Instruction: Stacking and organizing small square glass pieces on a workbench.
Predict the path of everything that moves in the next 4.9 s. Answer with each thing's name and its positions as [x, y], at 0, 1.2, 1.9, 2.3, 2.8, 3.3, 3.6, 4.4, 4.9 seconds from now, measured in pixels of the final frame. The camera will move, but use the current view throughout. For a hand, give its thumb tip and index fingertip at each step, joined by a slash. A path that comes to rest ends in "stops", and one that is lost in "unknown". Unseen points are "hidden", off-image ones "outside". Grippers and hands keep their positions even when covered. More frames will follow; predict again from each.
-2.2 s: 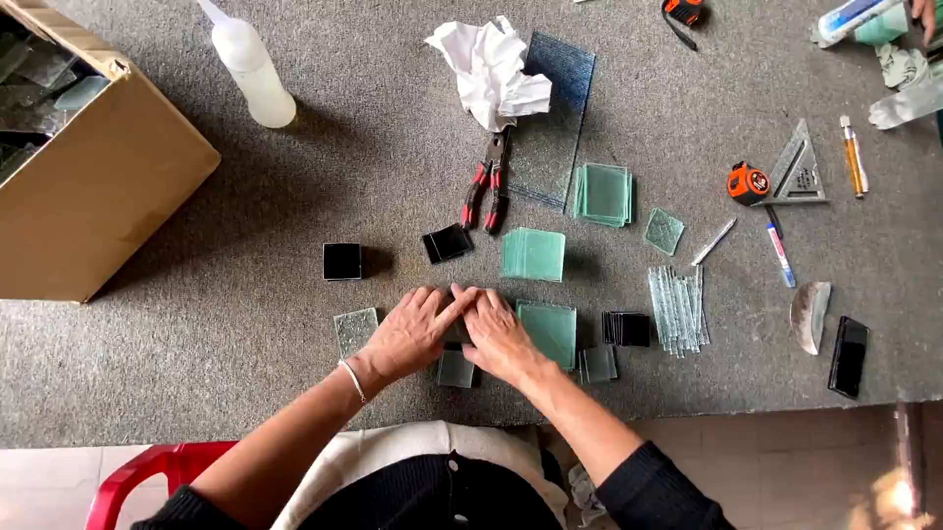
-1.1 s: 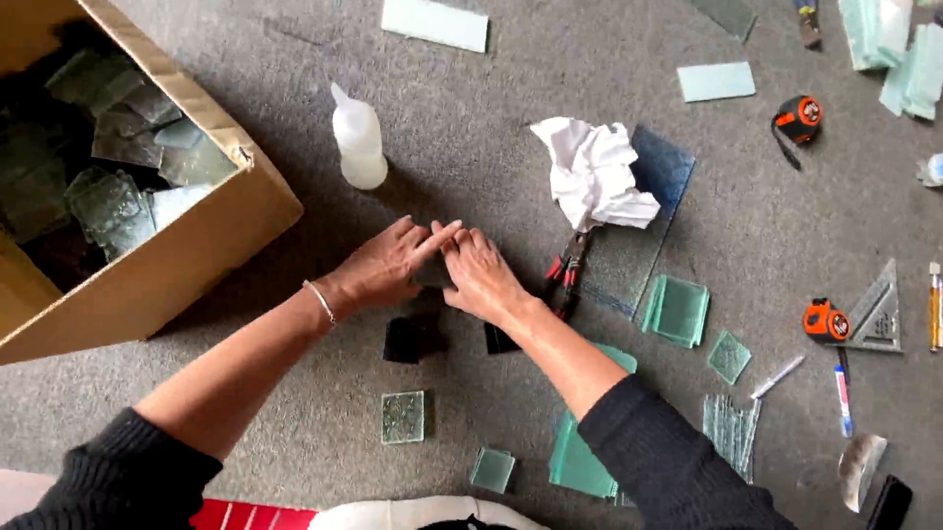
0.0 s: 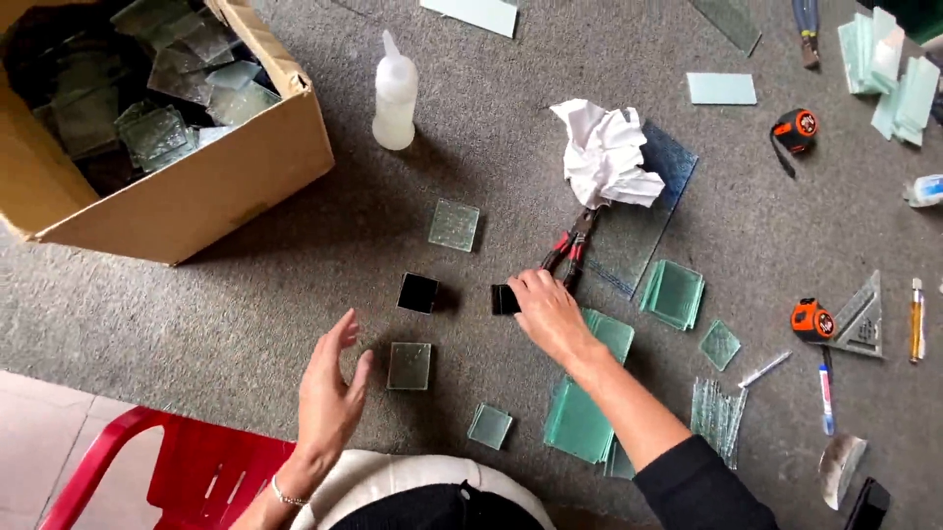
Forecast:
black glass square: [516, 299] [509, 322] [419, 296] [412, 296] [410, 295] [410, 295] hidden hidden hidden
black glass square: [501, 299] [501, 299] [501, 299] [501, 299] [479, 300] [454, 300] [415, 295] stops
left hand: [368, 356]/[350, 312] [370, 344]/[356, 303] [383, 322]/[377, 270] [382, 323]/[373, 267] [367, 329]/[352, 273] [364, 334]/[360, 291] [361, 314]/[367, 279] [383, 307]/[376, 275] [401, 307]/[391, 281]
right hand: [520, 319]/[511, 282] [518, 340]/[511, 312] [421, 315]/[419, 284] [431, 322]/[440, 294] [487, 324]/[480, 277] [449, 323]/[449, 286] [422, 319]/[420, 282] [410, 318]/[441, 293] [409, 314]/[439, 292]

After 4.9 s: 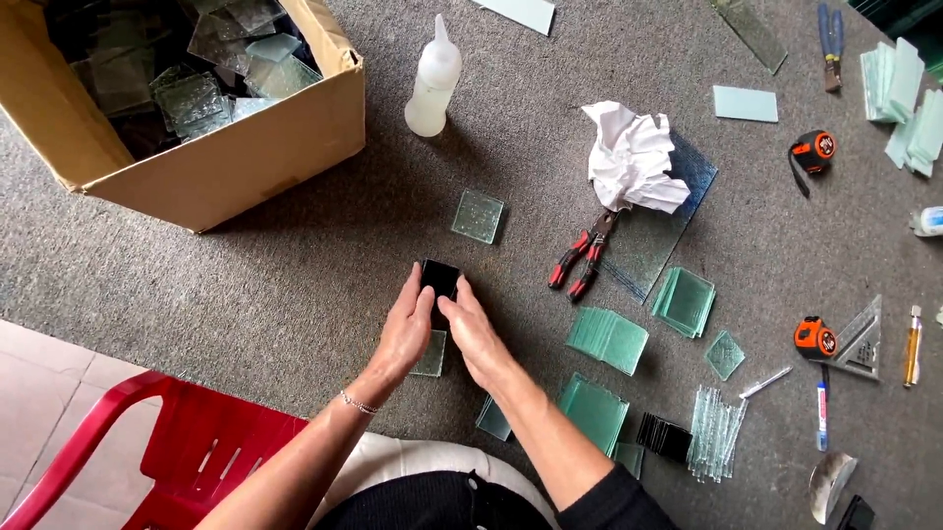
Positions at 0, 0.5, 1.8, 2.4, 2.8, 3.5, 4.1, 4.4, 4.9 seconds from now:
small stack of patterned clear glass squares: [429, 353] [429, 353] [506, 288] stops
left hand: [430, 289]/[418, 264] [400, 295]/[390, 265] [412, 362]/[407, 326] [463, 242]/[487, 177] [465, 238]/[479, 187] [457, 243]/[479, 188] [446, 387]/[451, 312] [420, 417]/[416, 343] [456, 431]/[457, 368]
right hand: [438, 297]/[465, 278] [453, 313]/[476, 279] [498, 317]/[514, 260] [484, 245]/[505, 191] [482, 245]/[500, 200] [487, 244]/[505, 194] [724, 370]/[756, 343] [720, 379]/[751, 341] [733, 379]/[764, 348]

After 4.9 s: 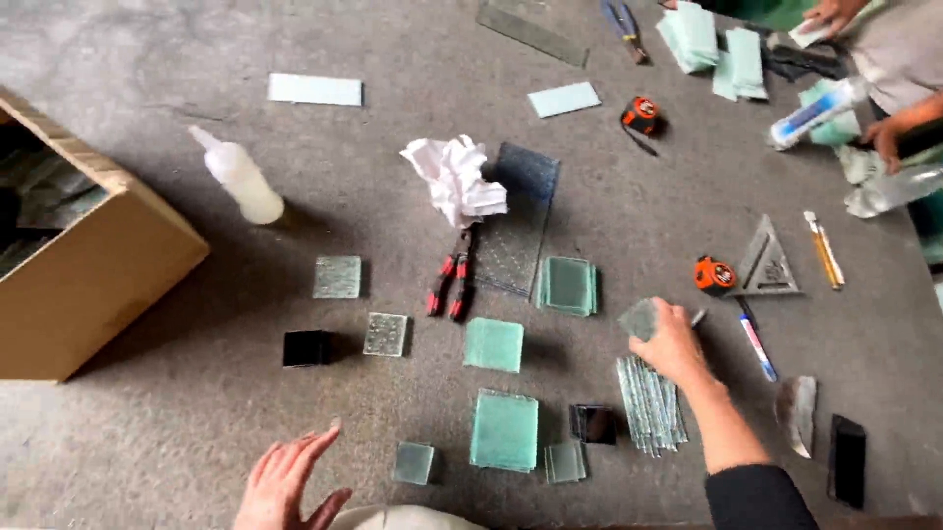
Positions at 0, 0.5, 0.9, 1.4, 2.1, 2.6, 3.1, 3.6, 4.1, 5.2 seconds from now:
textured clear glass square: [639, 318] [384, 402] [377, 395] [341, 323] [340, 275] [337, 276] [333, 274] [331, 280] [331, 280] hidden
textured clear glass square: hidden hidden hidden [387, 393] [387, 393] [387, 393] [387, 393] [386, 393] [386, 410] [334, 279]
left hand: [349, 492]/[334, 428] [335, 468]/[332, 421] [316, 460]/[317, 423] [319, 318]/[323, 315] [301, 278]/[298, 262] [297, 282]/[300, 259] [298, 284]/[300, 257] [350, 434]/[354, 420] [336, 426]/[347, 418] [303, 280]/[308, 276]
right hand: [629, 343]/[647, 303] [376, 433]/[389, 363] [383, 424]/[382, 362] [302, 361]/[342, 278] [352, 274]/[358, 276] [361, 280]/[366, 273] [359, 292]/[363, 275] [385, 403]/[391, 371] [392, 402]/[405, 391] [345, 276]/[352, 277]

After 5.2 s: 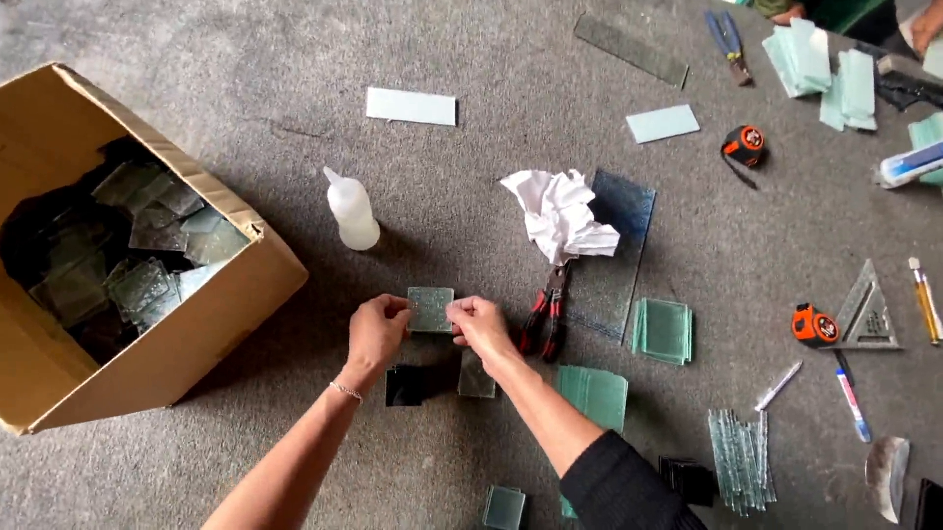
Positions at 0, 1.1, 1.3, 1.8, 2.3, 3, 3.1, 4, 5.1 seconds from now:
stack of large clear green glass squares: [663, 330] [663, 330] [663, 330] [663, 330] [663, 330] [655, 332] [654, 332] [678, 334] [377, 519]
left hand: [405, 312]/[407, 306] [403, 309]/[406, 295] [403, 307]/[404, 294] [413, 486]/[425, 456] [591, 526]/[588, 489] [646, 328]/[620, 304] [645, 326]/[620, 302] [669, 334]/[640, 305] [361, 511]/[366, 505]
right hand: [448, 312]/[451, 310] [443, 327]/[452, 302] [443, 325]/[452, 301] outside/[606, 498] [728, 456]/[733, 425] [671, 339]/[671, 333] [668, 338]/[668, 334] [691, 338]/[687, 334] [399, 524]/[404, 498]

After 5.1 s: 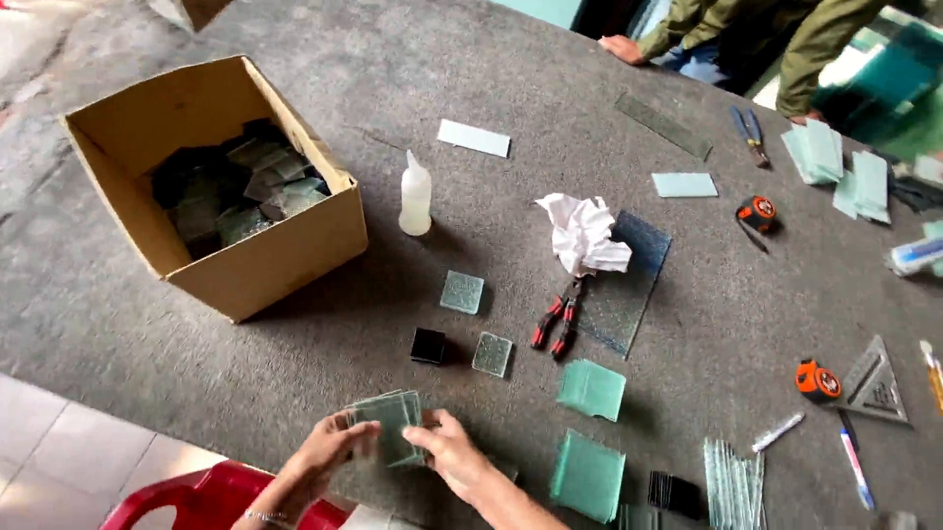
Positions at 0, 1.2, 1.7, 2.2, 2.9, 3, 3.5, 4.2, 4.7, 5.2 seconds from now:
stack of large clear green glass squares: [386, 430] [383, 407] stops
small stack of textured green glass squares: hidden hidden hidden hidden [598, 370] [598, 370] [585, 372] [523, 295] [501, 287] [502, 290]
left hand: [373, 425]/[377, 423] [572, 338]/[563, 348] [576, 342]/[565, 351] [581, 340]/[563, 351] [564, 347]/[550, 349] [558, 359]/[540, 358] [516, 392]/[506, 384] [504, 397]/[501, 372] [458, 306]/[484, 264] [460, 308]/[493, 265]
right hand: [405, 431]/[411, 420] [639, 357]/[612, 366] [641, 354]/[601, 356] [641, 348]/[596, 356] [597, 388]/[637, 342] [584, 408]/[613, 341] [579, 402]/[589, 349] [514, 319]/[523, 270] [500, 313]/[504, 265] [501, 314]/[505, 271]

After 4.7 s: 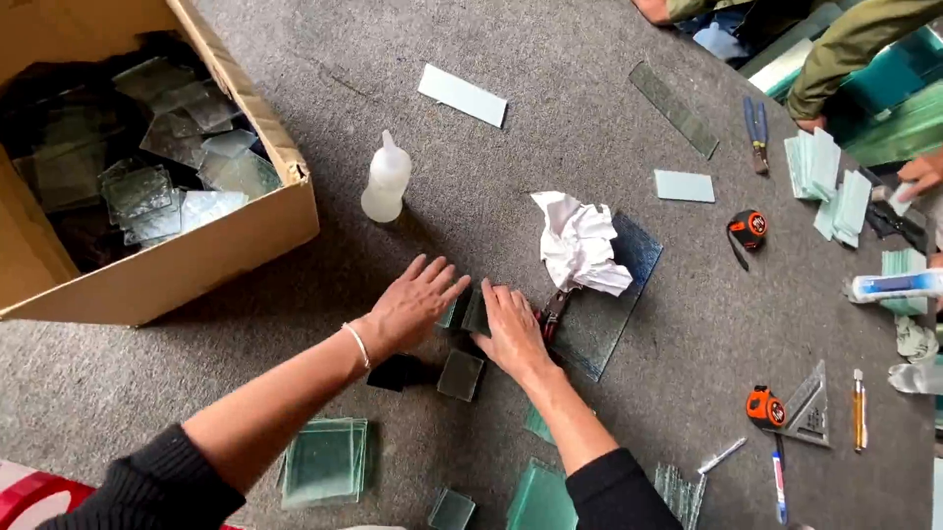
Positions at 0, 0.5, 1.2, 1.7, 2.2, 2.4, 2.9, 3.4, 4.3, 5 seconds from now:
small stack of textured green glass squares: hidden hidden [563, 422] [563, 422] [572, 427] [553, 384] [558, 349] [636, 474] [615, 464] [588, 445]
left hand: [427, 330]/[463, 283] [428, 325]/[473, 281] [478, 364]/[498, 299] [518, 491]/[518, 450] [457, 498]/[462, 452] [458, 496]/[466, 450] [480, 350]/[497, 320] [484, 323]/[502, 313] [431, 321]/[467, 282] [434, 324]/[474, 281]
right hand: [475, 339]/[485, 283] [475, 338]/[485, 288] [569, 365]/[593, 316] [544, 452]/[568, 385] [555, 454]/[579, 383] [526, 410]/[554, 336] [535, 372]/[569, 307] [603, 483]/[668, 431] [581, 476]/[648, 419] [553, 463]/[613, 399]

